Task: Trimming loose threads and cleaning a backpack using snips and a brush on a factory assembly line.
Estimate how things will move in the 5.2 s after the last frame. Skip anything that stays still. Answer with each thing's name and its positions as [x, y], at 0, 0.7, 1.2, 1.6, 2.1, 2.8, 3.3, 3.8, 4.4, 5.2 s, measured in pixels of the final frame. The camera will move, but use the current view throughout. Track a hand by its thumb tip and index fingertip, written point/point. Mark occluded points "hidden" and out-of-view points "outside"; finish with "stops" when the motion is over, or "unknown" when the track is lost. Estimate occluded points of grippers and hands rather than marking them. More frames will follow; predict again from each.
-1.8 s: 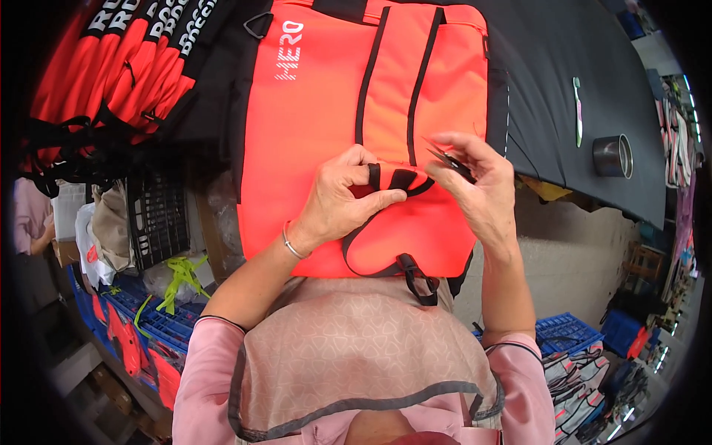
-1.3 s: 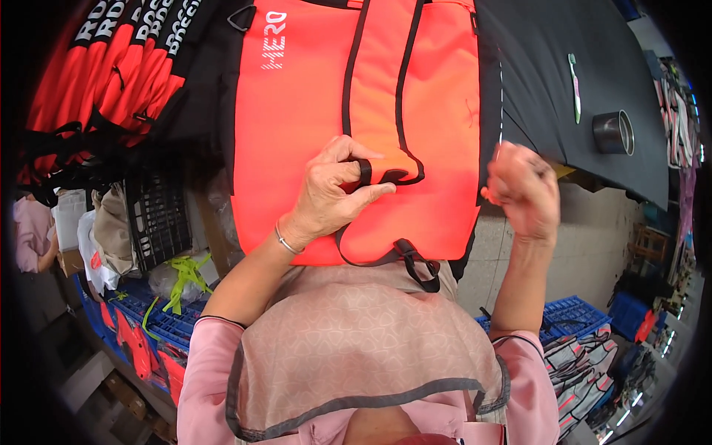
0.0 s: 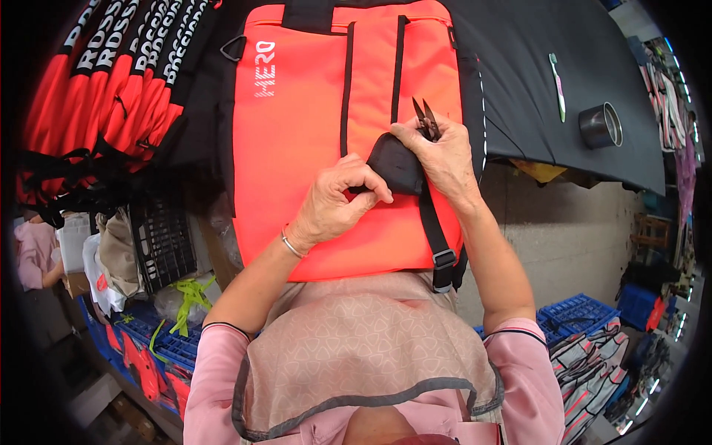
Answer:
neon orange HERO backpack: [350, 128] [341, 121] [348, 130] [347, 119] [352, 123] [352, 122] [356, 125] [331, 113] [342, 114] [342, 114]
black thread snips with orange cord: [428, 122] [437, 19] [368, 11] outside [357, 8] [318, 31] outside [325, 21] [394, 29] [383, 136]
left hand: [377, 196]/[385, 198] [392, 169]/[398, 136] [310, 71]/[309, 48] [315, 66]/[300, 73] [292, 45]/[285, 45] [283, 53]/[280, 50] [301, 50]/[297, 63] outside [355, 108]/[352, 72] [352, 150]/[351, 128]
right hand: [395, 127]/[404, 136] [402, 23]/[410, 35] [359, 11]/[366, 16] outside/[366, 6] [347, 3]/[354, 5] [314, 39]/[324, 26] outside [308, 24]/[304, 15] [356, 45]/[365, 54] [385, 138]/[391, 132]

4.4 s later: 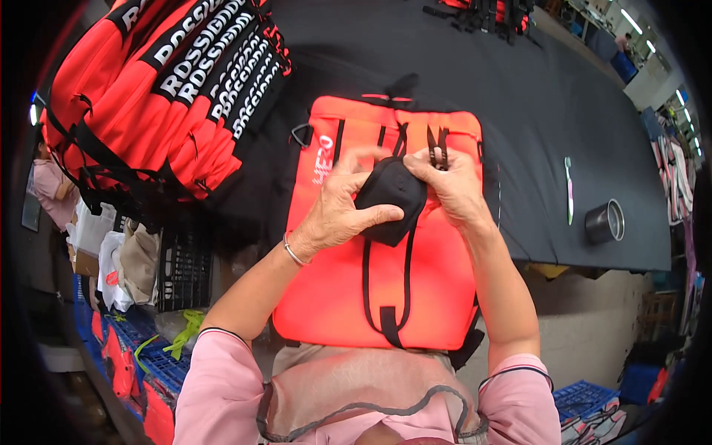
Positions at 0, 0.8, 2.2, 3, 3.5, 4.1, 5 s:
neon orange HERO backpack: [387, 217] [386, 215] [381, 235] stops
black thread snips with orange cord: [438, 150] [416, 240] [402, 313] [404, 310] [400, 259] [420, 242] [414, 308]
left hand: [399, 216]/[400, 184] [389, 247]/[392, 230] [344, 285]/[332, 300] [347, 285]/[357, 296] [359, 292]/[367, 301] [370, 293]/[379, 280] [363, 313]/[351, 304]
right hand: [407, 161]/[412, 168] [418, 243]/[423, 238] [407, 316]/[403, 299] [379, 319]/[394, 316] [388, 268]/[400, 260] [398, 251]/[403, 243] [402, 307]/[399, 275]

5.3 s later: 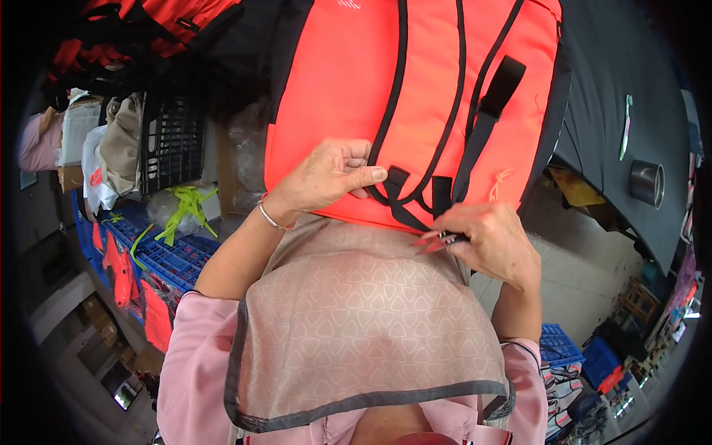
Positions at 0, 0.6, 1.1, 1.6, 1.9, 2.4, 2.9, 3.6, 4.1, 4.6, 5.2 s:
neon orange HERO backpack: [417, 91] [423, 76] [422, 67] [412, 91] [418, 76] [432, 78] [434, 78] [434, 78] [434, 78] [434, 78] [422, 69]
black thread snips with orange cord: [443, 239] [532, 206] [557, 59] [538, 47] [542, 60] [583, 59] stops
green and white toothbrush: [626, 127] [626, 127] [626, 127] [626, 127] [626, 127] [626, 127] [624, 115] [678, 209] [657, 208] [650, 204] outside
left hand: [388, 169]/[377, 177] [302, 173]/[279, 178] outside outside [435, 30]/outside [413, 30]/outside [421, 19]/outside [470, 60]/[493, 14] unknown
right hand: [443, 238]/[440, 225] [517, 224]/[514, 210] [537, 51]/[536, 68] [522, 42]/[516, 49] [523, 50]/[521, 63] [579, 64]/[584, 65] [619, 125]/[622, 128] [673, 225]/[672, 226] [653, 222]/[651, 224] [646, 219]/[643, 220] [545, 14]/[545, 13]

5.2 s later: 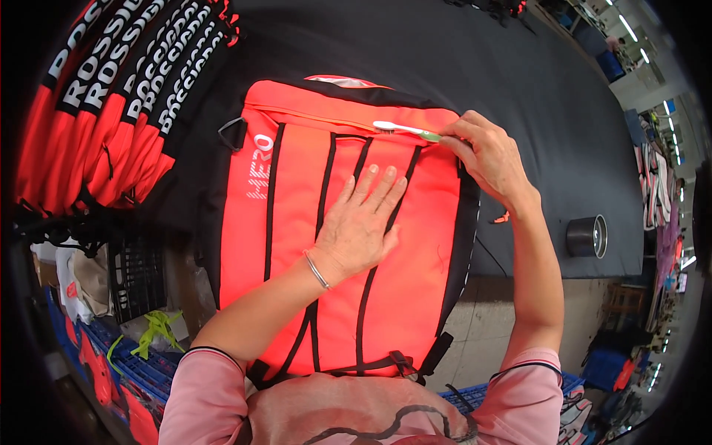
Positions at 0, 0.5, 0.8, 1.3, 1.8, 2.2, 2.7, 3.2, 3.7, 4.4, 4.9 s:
neon orange HERO backpack: [339, 222] [342, 222] [347, 223] [343, 227] [337, 228] [336, 223] [335, 220] [337, 220] [334, 220] [323, 223] [309, 243]
green and white toothbrush: [423, 133] [429, 142] [420, 143] [475, 149] [385, 106] [318, 126] [366, 127] [343, 126] [325, 127] [387, 69] [224, 73]
left hand: [391, 227]/[401, 179] [385, 246]/[400, 200] [384, 246]/[401, 201] [383, 243]/[398, 198] [326, 196]/[304, 149] [330, 221]/[307, 170] [328, 224]/[305, 174] [330, 223]/[308, 172] [329, 222]/[306, 172] [233, 123]/[225, 112] [251, 171]/[226, 132]
right hand: [450, 138]/[452, 134] [454, 146]/[465, 144] [449, 148]/[462, 145] [499, 153]/[506, 153] [420, 120]/[419, 115] [360, 129]/[371, 124] [395, 128]/[407, 123] [386, 126]/[395, 119] [366, 128]/[375, 119] [421, 94]/[426, 87] [261, 89]/[288, 87]

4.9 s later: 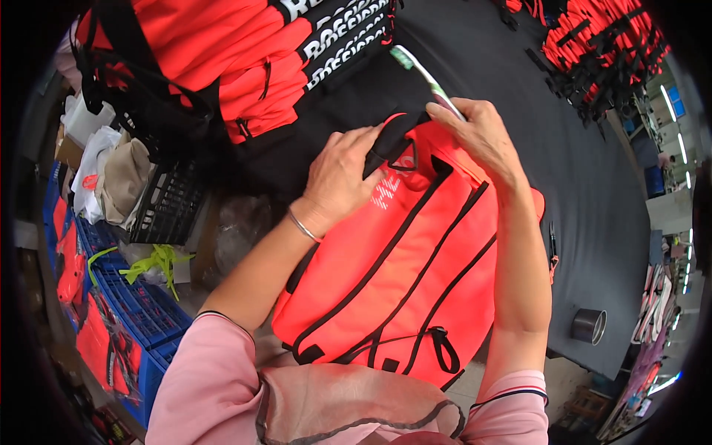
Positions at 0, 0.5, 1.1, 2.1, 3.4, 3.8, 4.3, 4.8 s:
neon orange HERO backpack: [406, 250] [407, 257] [405, 267] [418, 280] [434, 262] [414, 244] [414, 232] [426, 255]
green and white toothbrush: [434, 87] [477, 114] [516, 146] [545, 157] [573, 181] [568, 320] [575, 335] [575, 335]
left hand: [378, 167]/[372, 123] [373, 200]/[354, 173] [313, 260]/[308, 219] [340, 305]/[319, 277] [299, 256]/[304, 246] [278, 243]/[300, 239] [281, 240]/[278, 218] [350, 234]/[334, 181]
right hand: [432, 110]/[442, 118] [471, 141]/[467, 154] [498, 161]/[494, 162] [529, 156]/[524, 163] [544, 181]/[539, 174] [548, 316]/[556, 307] [556, 314]/[554, 314] [518, 295]/[514, 288]

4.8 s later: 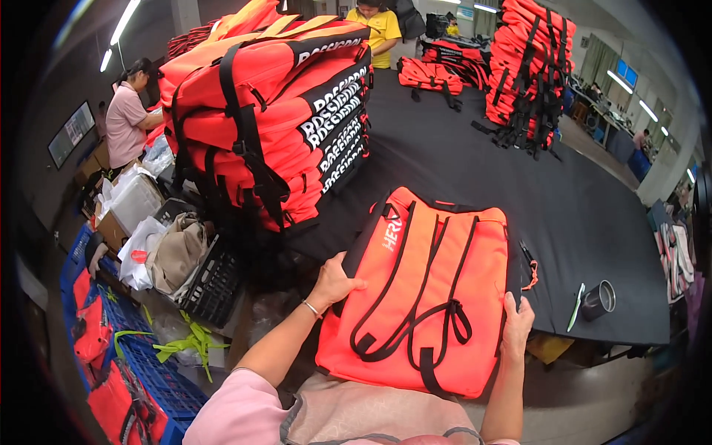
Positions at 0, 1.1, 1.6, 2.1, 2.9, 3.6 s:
neon orange HERO backpack: [425, 289] [471, 204] [429, 251] [501, 134] [248, 51] [259, 58]
left hand: [366, 282]/[349, 252] [360, 138]/[350, 146] [335, 255]/[338, 236] [357, 27]/[382, 25] [177, 74]/[181, 86] [165, 101]/[173, 103]
right hand: [508, 295]/[507, 296] [567, 209]/[559, 212] [502, 260]/[517, 248] [595, 133]/[590, 122] [340, 18]/[341, 15] [306, 56]/[309, 46]

